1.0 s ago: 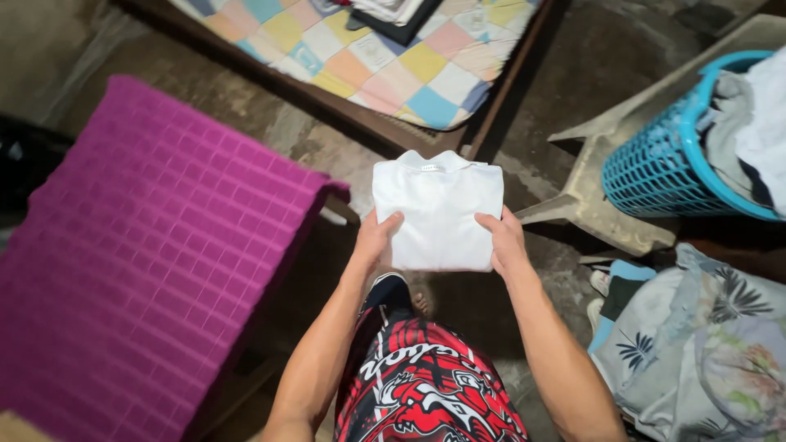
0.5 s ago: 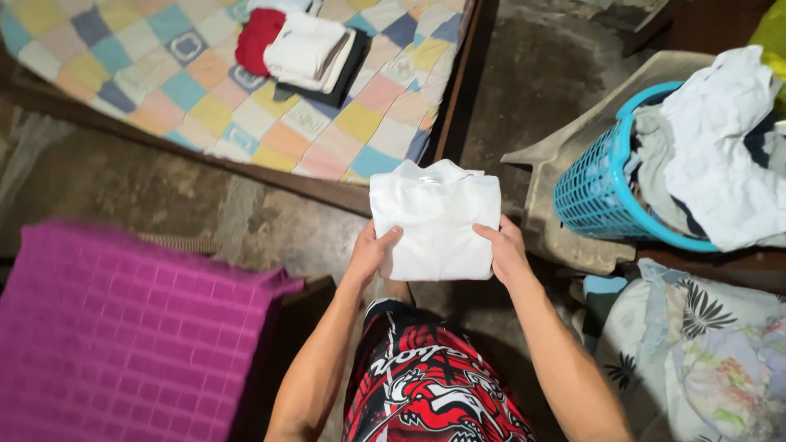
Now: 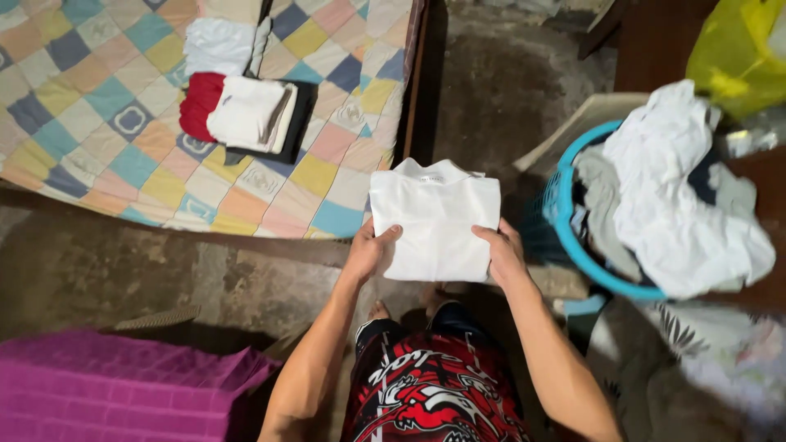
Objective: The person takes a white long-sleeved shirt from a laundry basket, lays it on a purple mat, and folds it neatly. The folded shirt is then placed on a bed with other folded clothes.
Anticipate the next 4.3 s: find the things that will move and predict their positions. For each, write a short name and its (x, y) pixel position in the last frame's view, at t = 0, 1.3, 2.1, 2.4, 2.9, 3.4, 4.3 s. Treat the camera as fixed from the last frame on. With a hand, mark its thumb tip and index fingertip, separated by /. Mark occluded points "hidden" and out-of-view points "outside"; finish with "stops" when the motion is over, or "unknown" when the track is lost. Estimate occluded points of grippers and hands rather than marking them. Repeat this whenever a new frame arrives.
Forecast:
folded white long-sleeved shirt: (435, 225) (469, 73) (450, 27) (452, 41) (376, 6) stops
left hand: (399, 228)/(399, 216) (467, 17)/(461, 22) outside outside/(452, 7) outside (479, 15)/(469, 27) (502, 63)/(493, 68)
right hand: (475, 228)/(475, 214) outside outside outside outside outside (497, 17)/(490, 22)

